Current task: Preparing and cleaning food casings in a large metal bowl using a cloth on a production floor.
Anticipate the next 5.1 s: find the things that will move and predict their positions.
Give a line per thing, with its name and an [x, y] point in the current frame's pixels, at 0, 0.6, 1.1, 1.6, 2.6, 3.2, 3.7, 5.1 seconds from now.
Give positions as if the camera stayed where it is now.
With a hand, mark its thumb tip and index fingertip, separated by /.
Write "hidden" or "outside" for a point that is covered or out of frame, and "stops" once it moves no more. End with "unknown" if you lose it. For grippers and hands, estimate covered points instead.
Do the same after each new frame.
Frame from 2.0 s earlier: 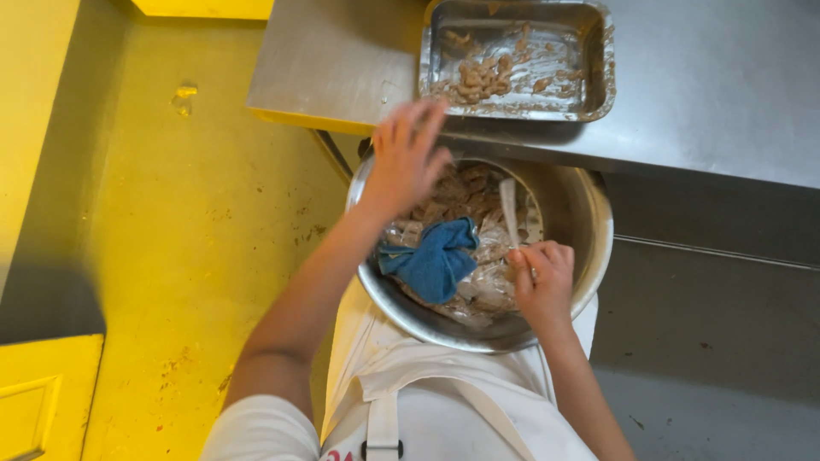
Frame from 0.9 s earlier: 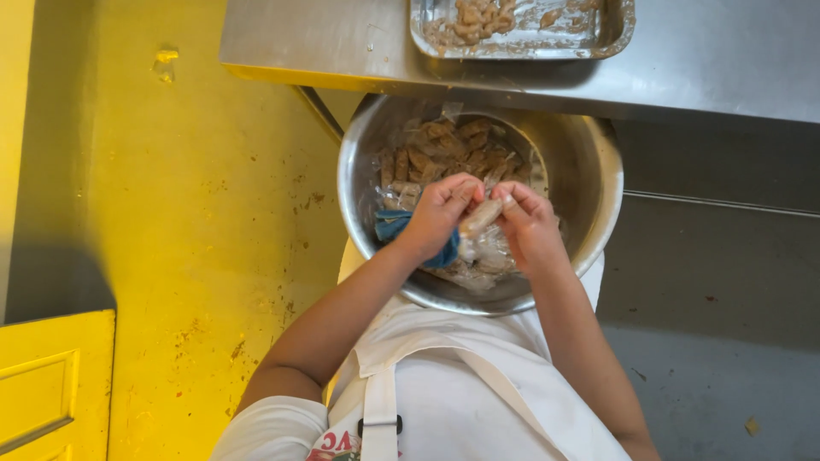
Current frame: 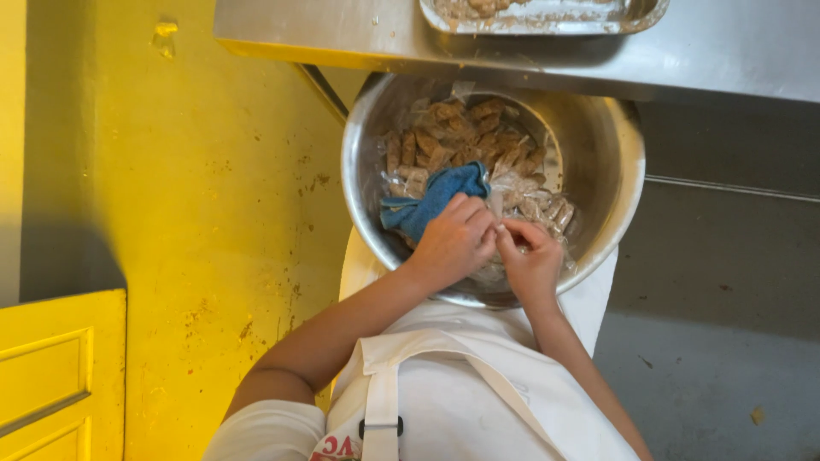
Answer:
blue cloth: [433, 200] [433, 200] [450, 210] [461, 210] [430, 194] stops
small sausage in clear casing: [497, 236] [484, 240] [496, 245] [475, 230] outside hidden hidden hidden
small sausage in clear casing: hidden hidden hidden hidden hidden [536, 198] [521, 175] [526, 176]
left hand: [491, 230]/[488, 231] [480, 237]/[482, 234] [446, 183]/[442, 180] [483, 230]/[476, 203] outside [563, 145]/[573, 144] [545, 140]/[544, 170] [532, 155]/[548, 156]
right hand: [501, 230]/[502, 223] [484, 236]/[483, 227] [496, 222]/[487, 219] [483, 226]/[477, 238] [510, 180]/[502, 177] [540, 178]/[533, 186] [512, 195]/[500, 188] [558, 155]/[555, 147]

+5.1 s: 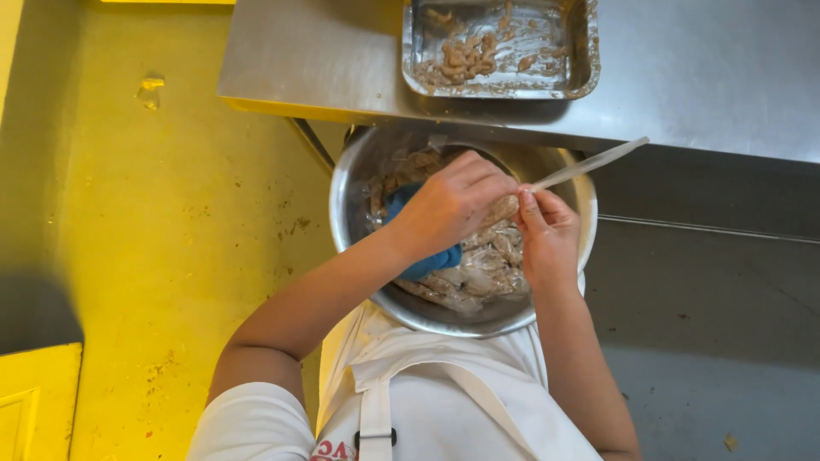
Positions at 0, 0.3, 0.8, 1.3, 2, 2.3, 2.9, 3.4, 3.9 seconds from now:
small sausage in clear casing: [500, 211] [500, 224] [499, 248] [493, 259] [518, 256] [487, 226] [479, 228] [479, 265] [464, 273]
left hand: [504, 192]/[517, 193] [371, 51]/[374, 51] [384, 131]/[404, 105] [373, 126]/[371, 132] [403, 112]/[430, 70] [493, 221]/[496, 215] [487, 210]/[488, 198] [472, 267]/[471, 263] [461, 267]/[464, 264]
right hand: [525, 194]/[522, 188] [515, 215]/[506, 217] [520, 236]/[508, 238] [514, 248]/[505, 250] [523, 253]/[512, 253] [487, 228]/[492, 235] [478, 232]/[480, 225] [485, 259]/[484, 249] [466, 268]/[464, 260]

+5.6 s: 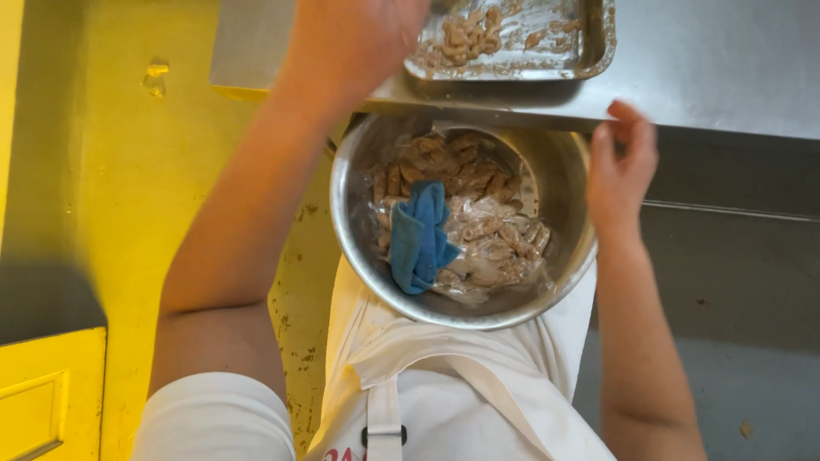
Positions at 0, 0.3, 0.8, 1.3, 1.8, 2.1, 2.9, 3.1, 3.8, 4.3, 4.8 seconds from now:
rectangular metal tray with meat scraps: [509, 33] [509, 33] [508, 9] [502, 14] stops
small sausage in clear casing: hidden hidden hidden hidden hidden hidden [458, 247] [466, 245] [451, 248] [471, 269] [490, 270]
right hand: [601, 129]/[608, 108] [643, 49]/[643, 39] [601, 66]/[606, 37] [610, 79]/[642, 54] [465, 198]/[462, 180] [468, 198]/[466, 180] [459, 226]/[455, 244] [473, 224]/[461, 216] [466, 225]/[451, 222] [465, 250]/[453, 253] [487, 264]/[479, 267]

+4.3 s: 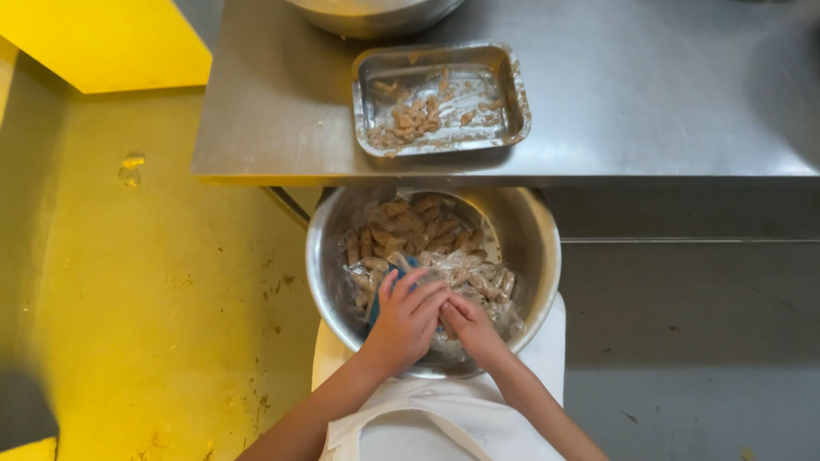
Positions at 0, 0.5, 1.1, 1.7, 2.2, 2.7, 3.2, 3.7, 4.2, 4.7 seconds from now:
small sausage in clear casing: [447, 316] [466, 316] [542, 291] [446, 271] [431, 286] [449, 239] [457, 274] [451, 294] [449, 316] [449, 316]
left hand: [435, 310]/[449, 292] [460, 312]/[456, 306] [421, 160]/[418, 127] [435, 258]/[443, 271] [316, 138]/[306, 108] [388, 214]/[407, 206] [330, 131]/[333, 126] [447, 286]/[448, 282] [442, 313]/[444, 306] [436, 271]/[433, 266]
right hand: [440, 300]/[430, 303] [463, 311]/[456, 314] [548, 274]/[534, 283] [454, 240]/[448, 244] [453, 271]/[450, 273] [478, 234]/[477, 233] [474, 265]/[475, 261] [453, 286]/[453, 283] [448, 311]/[452, 303] [447, 295]/[439, 296]

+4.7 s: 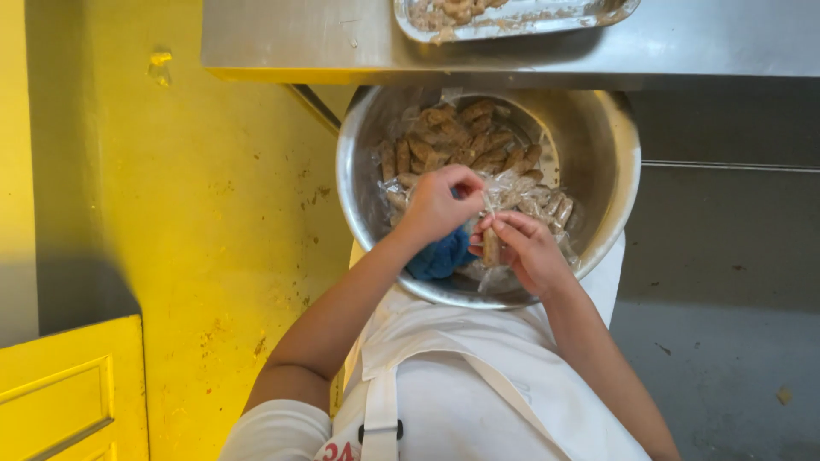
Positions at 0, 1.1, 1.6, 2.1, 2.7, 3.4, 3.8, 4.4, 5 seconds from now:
small sausage in clear casing: [491, 246] [466, 197] hidden hidden hidden hidden hidden hidden hidden
small sausage in clear casing: hidden hidden hidden [534, 166] [491, 234] [512, 201] [625, 207] [559, 227] [472, 165]
left hand: [480, 194]/[477, 188] [470, 220]/[475, 178] [467, 174]/[473, 157] [481, 204]/[483, 189] [468, 117]/[480, 139] [502, 193]/[503, 185] [450, 14]/[460, 8] [413, 65]/outside [486, 181]/[496, 196]
right hand: [491, 223]/[481, 224] [488, 167]/[476, 151] [517, 177]/[517, 170] [545, 151]/[541, 149] [503, 205]/[491, 210] [511, 195]/[506, 202] [629, 186]/[611, 202] [563, 200]/[544, 211] [509, 154]/[503, 156]

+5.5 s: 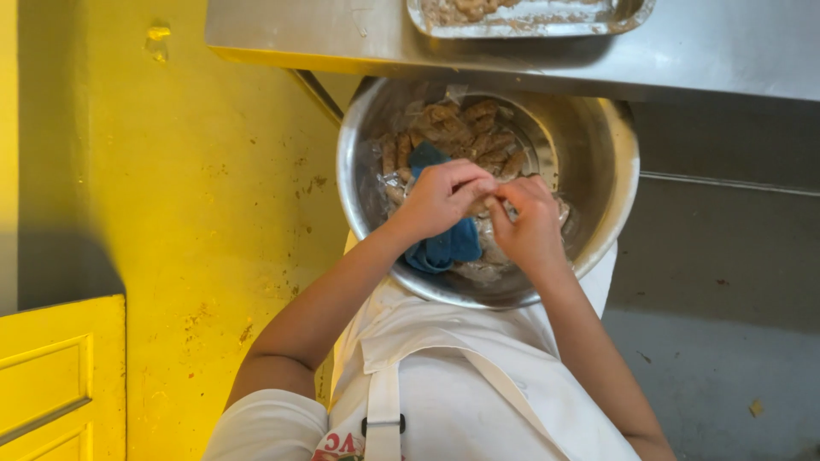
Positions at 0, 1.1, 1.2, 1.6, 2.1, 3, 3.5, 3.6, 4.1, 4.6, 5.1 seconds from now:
blue cloth: [439, 237] [439, 237] [439, 237] [439, 237] [439, 237] [439, 237] [472, 216] [467, 220] [428, 171] [442, 217] [442, 217]
small sausage in clear casing: [480, 202] [491, 180] [495, 189] [506, 213] [485, 230] [491, 238] [481, 219] [464, 209] [454, 192] hidden hidden
left hand: [487, 172]/[490, 179] [444, 72]/[463, 76] [378, 13]/[384, 0] [507, 211]/[507, 202] [481, 222]/[483, 216] [466, 204]/[460, 195] [472, 227]/[468, 192] [457, 208]/[459, 198] [461, 205]/[451, 162] [478, 154]/[482, 139] [524, 136]/[536, 153]
right hand: [490, 200]/[490, 197] [522, 185]/[526, 192] [527, 184]/[526, 190] [513, 200]/[510, 196] [489, 220]/[503, 211] [500, 213]/[487, 217] [483, 218]/[477, 223] [473, 217]/[464, 224] [487, 179]/[474, 167] [507, 193]/[509, 190] [522, 171]/[510, 175]

